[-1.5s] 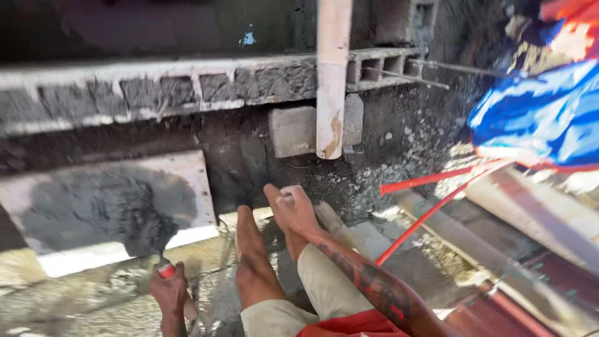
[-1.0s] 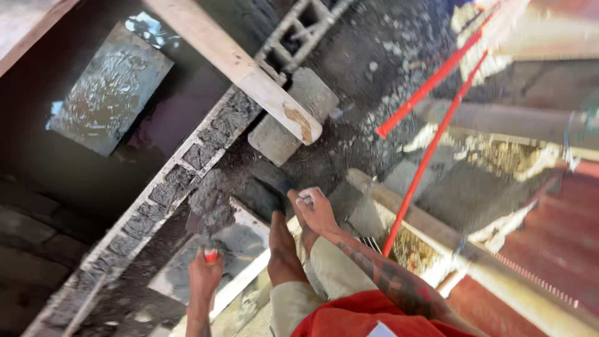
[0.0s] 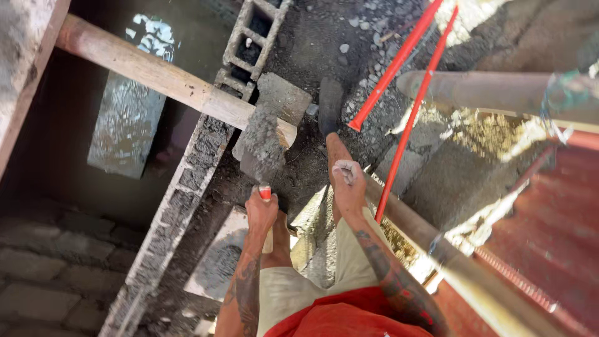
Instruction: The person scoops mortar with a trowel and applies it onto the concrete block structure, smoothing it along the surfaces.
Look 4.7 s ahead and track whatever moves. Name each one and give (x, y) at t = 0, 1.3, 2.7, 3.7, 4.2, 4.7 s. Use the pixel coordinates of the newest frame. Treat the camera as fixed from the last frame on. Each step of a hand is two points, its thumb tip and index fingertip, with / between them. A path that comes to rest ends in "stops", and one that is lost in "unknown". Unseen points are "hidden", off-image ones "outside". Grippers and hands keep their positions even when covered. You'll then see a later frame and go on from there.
pointed trowel with wooden handle: (263, 176) (284, 103) (256, 101) (260, 91) (289, 126) (229, 265)
left hand: (272, 192)/(264, 190) (303, 110)/(301, 114) (282, 100)/(272, 84) (275, 78)/(280, 87) (303, 124)/(302, 133) (242, 263)/(242, 265)
right hand: (334, 167)/(336, 163) (344, 130)/(344, 127) (350, 126)/(349, 121) (350, 124)/(349, 119) (350, 136)/(350, 132) (280, 173)/(280, 164)

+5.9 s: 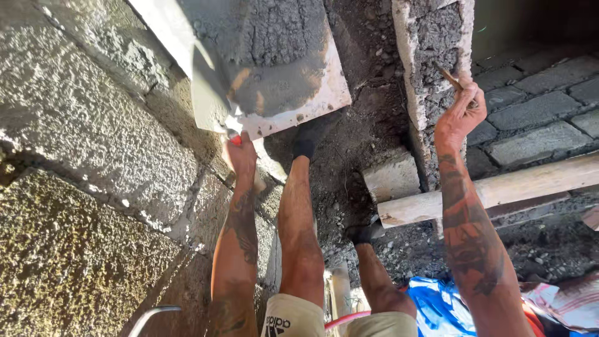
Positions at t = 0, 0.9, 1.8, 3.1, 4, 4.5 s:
pointed trowel with wooden handle: (225, 120) (252, 109) (240, 118) (408, 196) (387, 183) (190, 90)
left hand: (246, 131)/(234, 130) (271, 118)/(272, 122) (243, 146)/(237, 145) (392, 207)/(390, 204) (365, 216)/(369, 192) (210, 122)/(193, 117)
right hand: (473, 87)/(461, 82) (480, 83)/(469, 73) (369, 193)/(383, 184) (395, 258)/(389, 249) (370, 229)/(369, 222) (349, 207)/(348, 203)

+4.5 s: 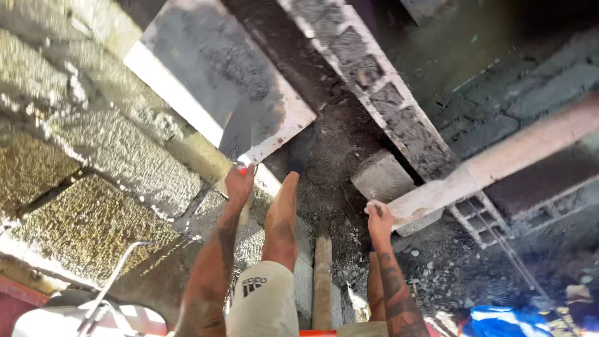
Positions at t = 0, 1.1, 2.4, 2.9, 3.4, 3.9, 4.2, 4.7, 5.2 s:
pointed trowel with wooden handle: (237, 152) (205, 125) (208, 127) (240, 154) (362, 171) (377, 154) (290, 153) (220, 114) (195, 112)
left hand: (252, 166)/(243, 168) (216, 137)/(206, 142) (215, 139)/(207, 128) (233, 172)/(226, 166) (354, 186)/(340, 185) (372, 167)/(365, 165) (281, 178)/(275, 164) (227, 131)/(219, 122) (196, 119)/(201, 129)
right hand: (370, 201)/(370, 199) (342, 197)/(345, 196) (348, 205)/(348, 204) (302, 219)/(303, 214) (352, 224)/(352, 221) (350, 225)/(348, 221) (333, 228)/(332, 223) (297, 217)/(299, 215) (307, 214)/(310, 212)

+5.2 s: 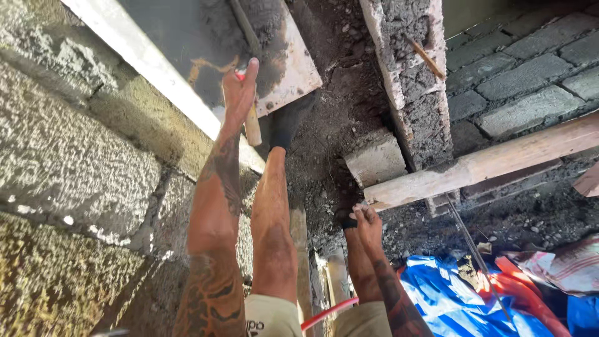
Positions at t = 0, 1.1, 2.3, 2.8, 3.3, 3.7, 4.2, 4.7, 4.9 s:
pointed trowel with wooden handle: (251, 51) (239, 67) (359, 201) (461, 184) (427, 193) (384, 193) (444, 200) (458, 166) (458, 157)
left hand: (254, 64)/(249, 78) (249, 77)/(230, 84) (348, 223)/(350, 196) (444, 191)/(432, 186) (406, 213)/(401, 201) (359, 228)/(350, 211) (407, 265)/(411, 226) outside outside
right hand: (357, 212)/(356, 208) (366, 215)/(364, 212) (345, 230)/(343, 225) (372, 246)/(372, 239) (368, 236)/(363, 227) (373, 243)/(340, 221) (420, 224)/(376, 195) (449, 177)/(424, 165) (448, 167)/(425, 157)

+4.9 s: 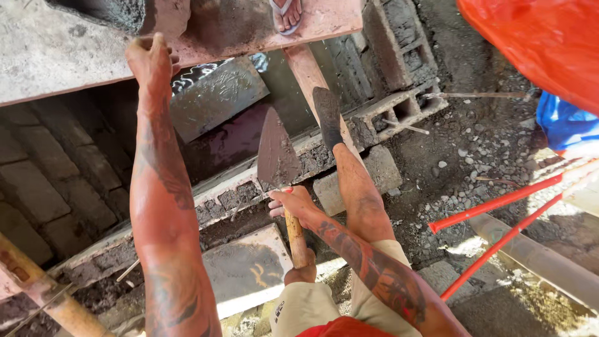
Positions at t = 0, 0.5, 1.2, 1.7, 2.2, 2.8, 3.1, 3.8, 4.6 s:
pointed trowel with wooden handle: (280, 173) (289, 154) (297, 150) (298, 130) (303, 134) (303, 117) (311, 121) (308, 122) (304, 119)
square mortar bucket with wire handle: (126, 13) (126, 13) (126, 13) (230, 34) (244, 15) (222, 51) (233, 42) (222, 5) outside
left hand: (160, 34)/(163, 41) outside outside outside outside (189, 35)/(197, 36) (147, 23)/(161, 27) (151, 10)/(178, 22) outside
right hand: (272, 193)/(274, 197) (279, 178)/(278, 183) (283, 169)/(282, 173) (283, 152)/(281, 159) (286, 146)/(284, 153) (283, 139)/(282, 148) (290, 136)/(291, 142) (288, 138)/(286, 144) (283, 133)/(282, 138)

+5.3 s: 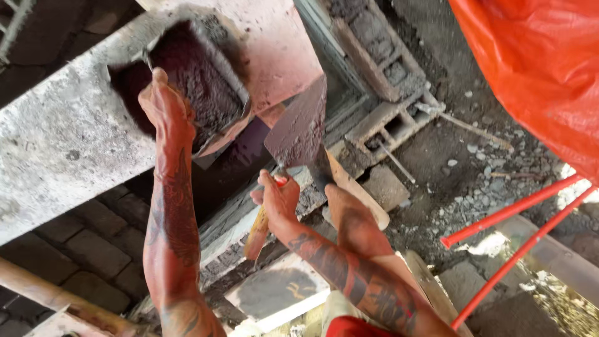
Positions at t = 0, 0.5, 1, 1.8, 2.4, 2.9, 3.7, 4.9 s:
pointed trowel with wooden handle: (290, 154) (289, 154) (297, 154) (273, 142) (239, 125) (248, 114) (242, 88) (294, 168)
square mortar bucket with wire handle: (189, 82) (230, 68) (225, 64) (231, 109) stops
left hand: (160, 70)/(169, 93) (190, 36)/(196, 69) (172, 55)/(182, 82) (265, 162)/(271, 172) (261, 129)/(260, 138) (263, 115)/(255, 121) (265, 98)/(261, 105) (296, 185)/(285, 181)
right hand: (264, 175)/(271, 181) (264, 175)/(268, 179) (269, 173)/(273, 177) (271, 167)/(267, 166) (295, 164)/(300, 153) (289, 160)/(293, 152) (289, 157)/(292, 143) (303, 231)/(307, 219)

